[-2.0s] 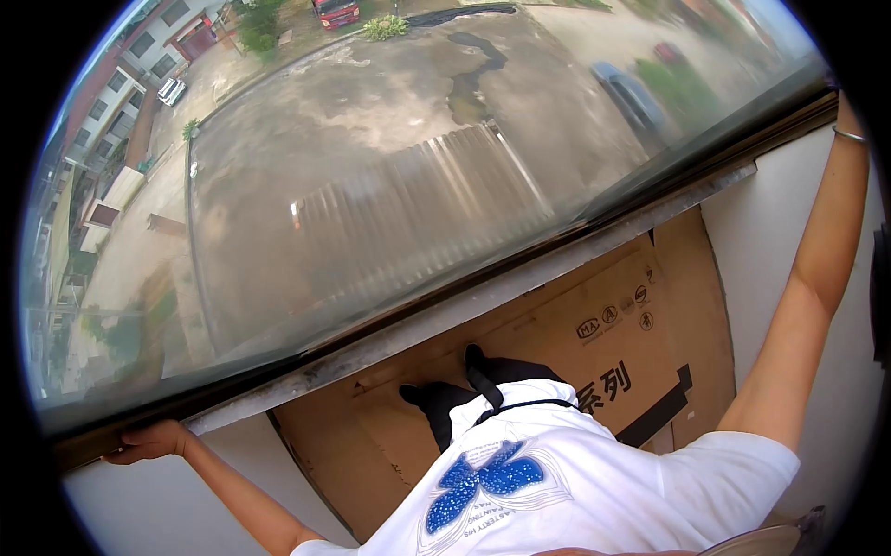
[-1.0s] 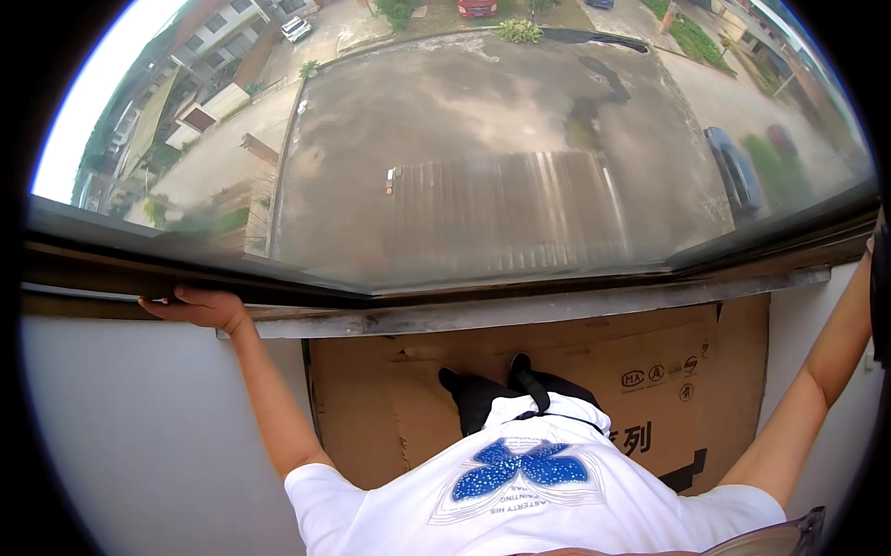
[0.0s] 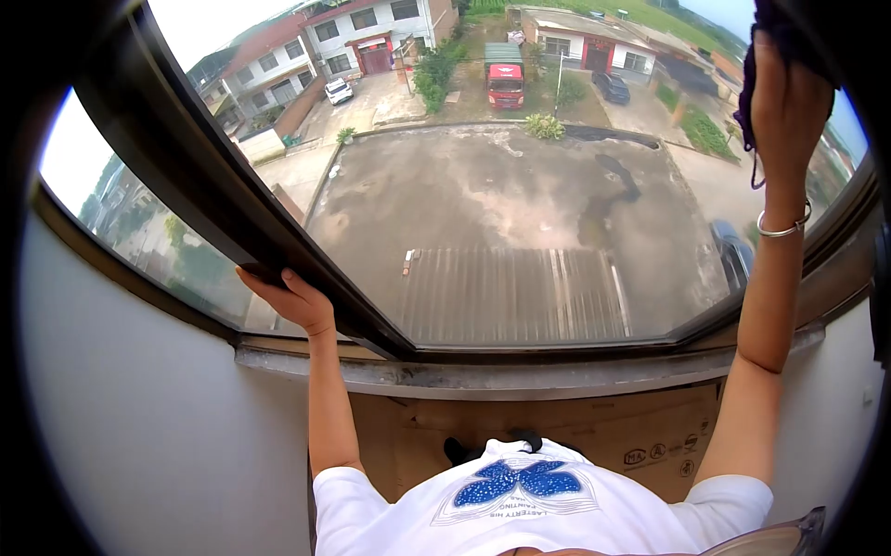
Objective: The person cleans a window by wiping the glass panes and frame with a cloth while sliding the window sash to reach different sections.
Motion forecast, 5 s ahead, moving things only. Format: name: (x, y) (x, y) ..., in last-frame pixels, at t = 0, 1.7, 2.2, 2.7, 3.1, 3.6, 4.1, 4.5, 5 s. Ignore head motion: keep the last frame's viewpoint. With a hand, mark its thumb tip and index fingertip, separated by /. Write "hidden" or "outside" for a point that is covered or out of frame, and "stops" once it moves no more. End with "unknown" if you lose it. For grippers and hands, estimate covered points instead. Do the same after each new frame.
purple cloth: (780, 49) (215, 23) (393, 287) (408, 395) (190, 83) (281, 203) (295, 225) (314, 241) outside
left hand: (285, 268)/(239, 269) (291, 271)/(247, 266) (292, 294)/(250, 280) (413, 380)/(410, 347) (211, 118)/(185, 84) (300, 232)/(271, 199) (313, 251)/(287, 221) (331, 255)/(301, 228) unknown

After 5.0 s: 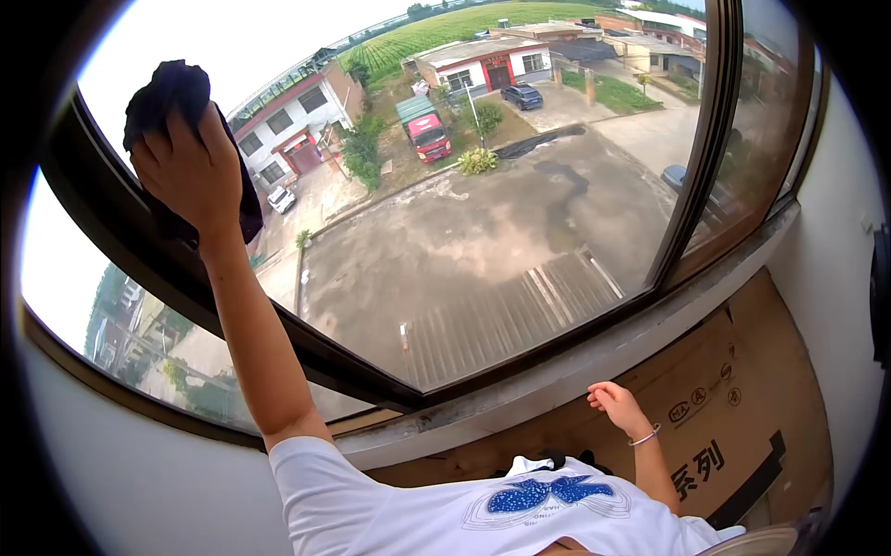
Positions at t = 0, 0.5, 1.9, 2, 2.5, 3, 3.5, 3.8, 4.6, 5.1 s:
purple cloth: (178, 118) (507, 200) hidden hidden outside (689, 171) (639, 277) (621, 300) (567, 379) (664, 226)
left hand: (209, 106)/(181, 94) (502, 222)/(518, 206) unknown
right hand: (598, 392)/(590, 392) (636, 383)/(629, 382) (700, 394)/(692, 396) (701, 391)/(695, 392) (701, 383)/(695, 384) (711, 432)/(704, 433) (689, 460)/(684, 460) (682, 462)/(677, 462) (587, 358)/(577, 355) (656, 220)/(669, 209)

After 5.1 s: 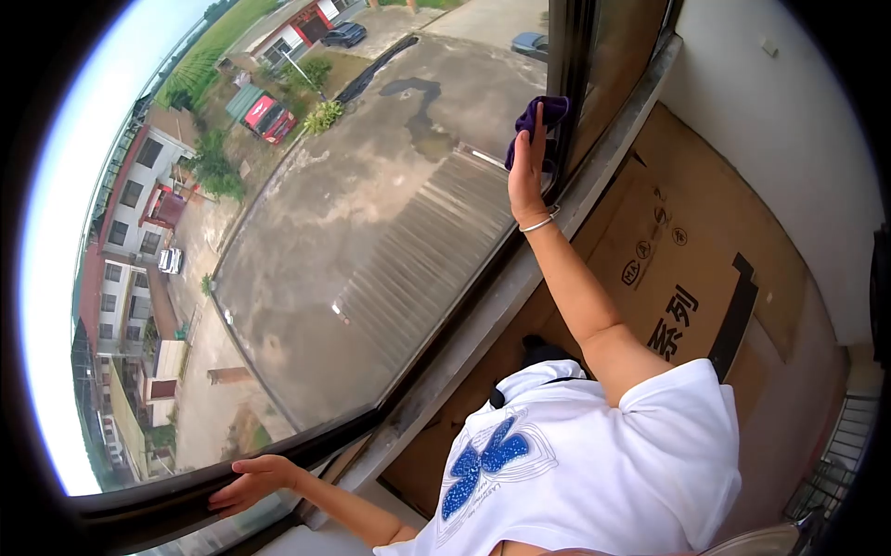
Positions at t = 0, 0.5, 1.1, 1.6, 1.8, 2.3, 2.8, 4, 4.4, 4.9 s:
purple cloth: (540, 132) (556, 56) (447, 115) (356, 294) (423, 141) (157, 171) (337, 336) (363, 373) (328, 389) (147, 475)
left hand: (231, 466)/(206, 498) (235, 468)/(211, 499) (234, 466)/(213, 498) (235, 466)/(211, 498) (235, 468)/(212, 499) (235, 468)/(212, 500) (236, 468)/(213, 499) (241, 500)/(220, 518) (250, 486)/(227, 508) (253, 490)/(227, 508)
right hand: (525, 131)/(539, 105) (538, 70)/(546, 39) (415, 163)/(400, 117) (358, 335)/(327, 342) (399, 191)/(381, 156) (121, 264)/(71, 224) (339, 359)/(330, 366) (371, 387)/(354, 401) (342, 400)/(327, 416) (137, 505)/(123, 516)

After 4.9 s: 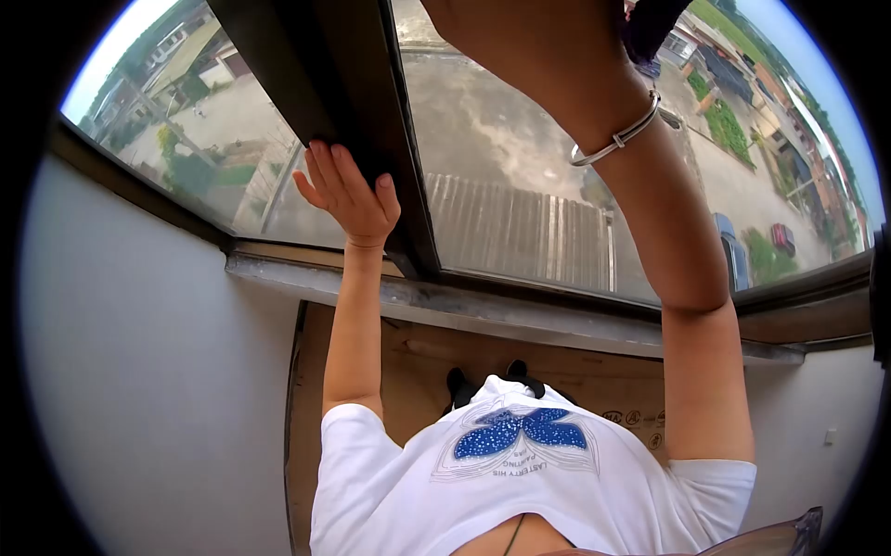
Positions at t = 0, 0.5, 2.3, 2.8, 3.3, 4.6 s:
purple cloth: (651, 28) (491, 242) (781, 185) (839, 299) (644, 475) (852, 306)
left hand: (383, 175)/(334, 143) (381, 177)/(336, 139) (393, 164)/(338, 144) (470, 236)/(431, 210) (606, 365)/(617, 359) unknown
right hand: outside (470, 252)/(447, 244) (768, 206)/(764, 187) (857, 273)/(869, 273) (652, 475)/(657, 469) (749, 398)/(744, 390)

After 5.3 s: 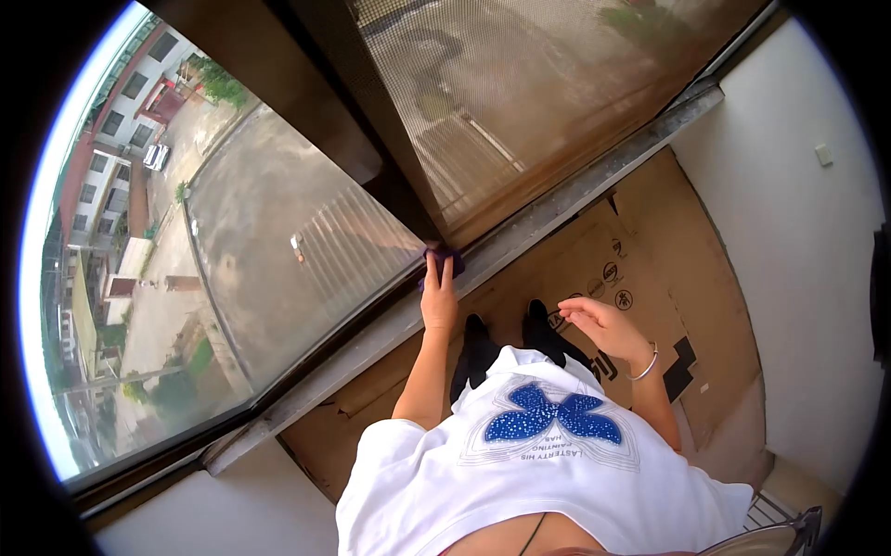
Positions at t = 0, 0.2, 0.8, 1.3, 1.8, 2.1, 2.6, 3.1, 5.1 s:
purple cloth: (443, 261) (491, 289) (573, 224) (608, 203) (727, 4) outside outside outside outside
left hand: (446, 285)/(449, 258) (473, 267)/(466, 251) unknown
right hand: (574, 316)/(564, 307) (577, 303)/(567, 281) (598, 236)/(575, 231) (644, 182)/(608, 163) (684, 64)/outside (370, 90)/(359, 53) (345, 66)/(307, 13) (360, 56)/(302, 0) (433, 12)/outside

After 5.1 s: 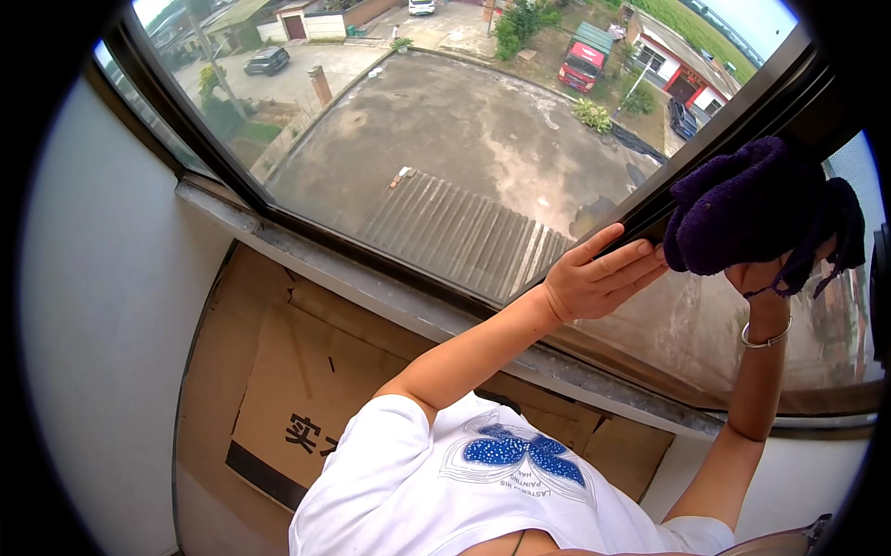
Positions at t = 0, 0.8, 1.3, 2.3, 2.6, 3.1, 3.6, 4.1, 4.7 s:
purple cloth: (759, 208) (756, 202) (701, 168) (703, 169) (737, 162) (746, 175) (744, 168) (745, 171) (744, 175)
left hand: (638, 273)/(660, 265) (636, 273)/(661, 264) (490, 384)/(480, 369) (471, 443)/(469, 436) (446, 453)/(446, 447) (428, 500)/(428, 496) (419, 487)/(418, 482) (420, 492)/(419, 487) (423, 493)/(427, 492)
right hand: (727, 239)/(737, 200) (726, 224)/(759, 183) (713, 197)/(740, 178) (720, 194)/(732, 168) (719, 200)/(730, 172) (722, 210)/(735, 185) (723, 200)/(736, 174) (725, 205)/(739, 178) (726, 207)/(738, 178)

